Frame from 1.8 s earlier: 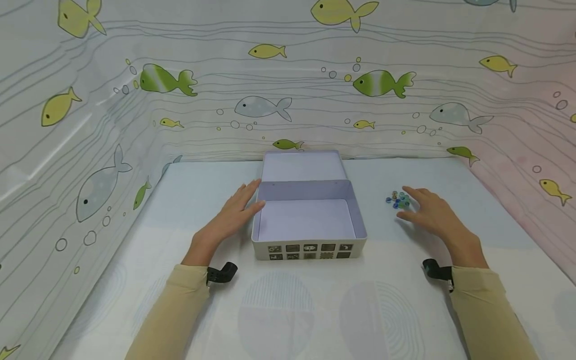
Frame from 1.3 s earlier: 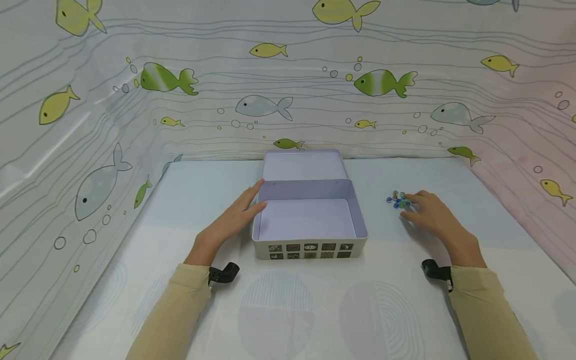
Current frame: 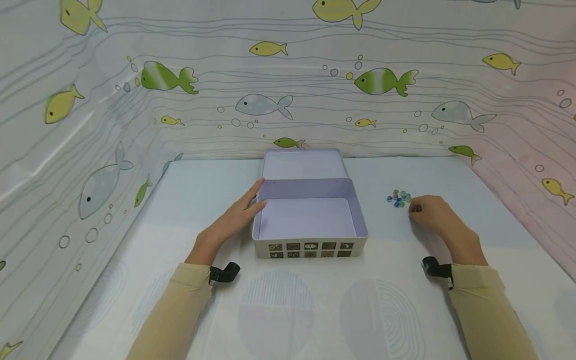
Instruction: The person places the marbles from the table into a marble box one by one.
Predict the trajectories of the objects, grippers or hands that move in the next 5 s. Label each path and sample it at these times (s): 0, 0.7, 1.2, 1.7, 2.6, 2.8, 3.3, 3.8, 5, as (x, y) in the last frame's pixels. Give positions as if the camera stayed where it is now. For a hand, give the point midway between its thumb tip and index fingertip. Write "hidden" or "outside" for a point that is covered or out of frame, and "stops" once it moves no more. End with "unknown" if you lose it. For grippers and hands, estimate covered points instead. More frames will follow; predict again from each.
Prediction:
blue glass marble: (411, 209) (403, 198) (391, 193) (370, 190) (328, 201) (325, 206) (317, 217) (323, 223) (328, 228)
right hand: (407, 215) (399, 201) (387, 195) (364, 191) (321, 205) (318, 209) (311, 222) (318, 228) (317, 199)

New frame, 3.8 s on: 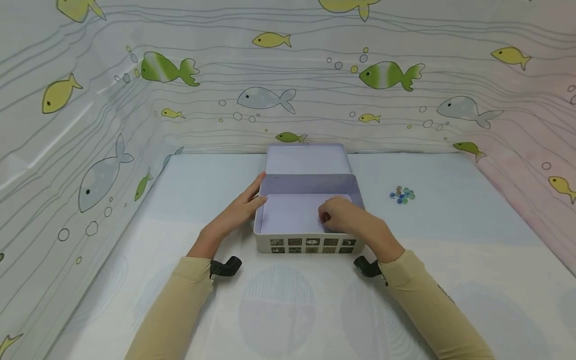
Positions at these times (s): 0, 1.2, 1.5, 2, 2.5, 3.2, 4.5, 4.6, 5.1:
blue glass marble: (400, 201) (400, 201) (400, 201) (400, 201) (400, 201) (397, 197) (396, 186) (394, 184) (380, 178)
right hand: (320, 225) (319, 196) (336, 182) (370, 174) (391, 185) (395, 196) (391, 187) (389, 186) (374, 180)

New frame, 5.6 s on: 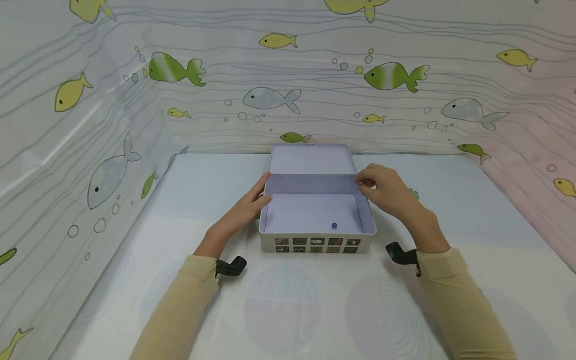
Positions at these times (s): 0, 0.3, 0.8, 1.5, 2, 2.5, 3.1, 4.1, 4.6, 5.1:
blue glass marble: (360, 183) (347, 191) (334, 203) (333, 216) stops
right hand: (354, 186) (341, 193) (326, 206) (328, 220) (326, 218) (328, 205) (354, 186) (403, 194) (417, 207) (415, 210)

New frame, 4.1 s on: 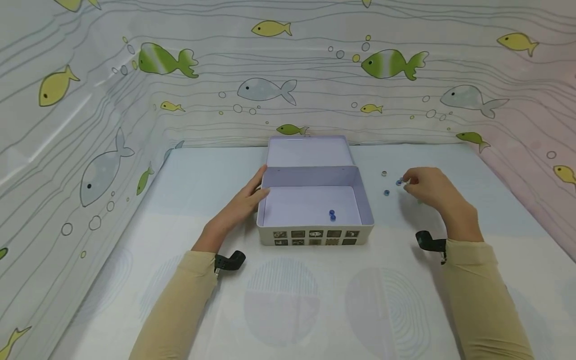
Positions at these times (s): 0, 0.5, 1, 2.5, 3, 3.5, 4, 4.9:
green glass marble: (420, 202) (420, 202) (417, 199) (386, 175) (357, 175) (337, 186) (325, 198) (326, 208)
right hand: (401, 185) (416, 198) (413, 201) (380, 177) (351, 178) (331, 191) (318, 202) (320, 212)

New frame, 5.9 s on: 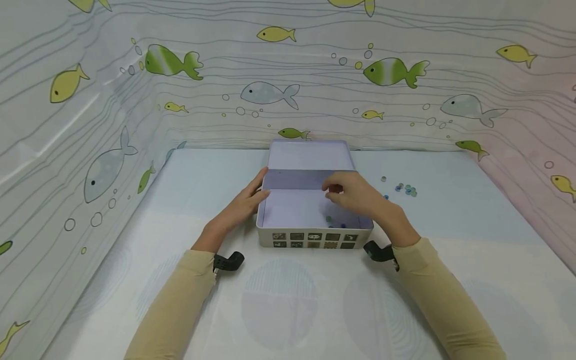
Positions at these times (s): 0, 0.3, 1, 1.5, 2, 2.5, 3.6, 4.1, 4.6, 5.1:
blue glass marble: (386, 196) (386, 196) (386, 196) (386, 196) (383, 196) (380, 196) (370, 183) (359, 179) (337, 192) (327, 204)
right hand: (320, 194) (333, 180) (367, 176) (376, 188) (380, 194) (379, 199) (366, 184) (353, 181) (330, 194) (320, 207)

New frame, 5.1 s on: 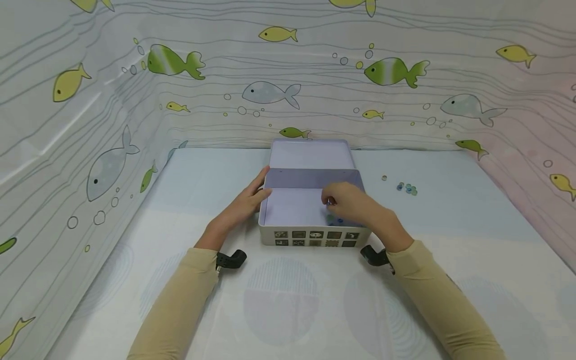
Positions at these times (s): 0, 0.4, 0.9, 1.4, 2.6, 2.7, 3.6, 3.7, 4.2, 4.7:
blue glass marble: (328, 203) (325, 209) (324, 213) (317, 216) stops
right hand: (321, 206) (321, 214) (320, 215) (320, 206) (349, 172) (352, 170) (372, 173) (374, 173) (376, 175) (375, 178)

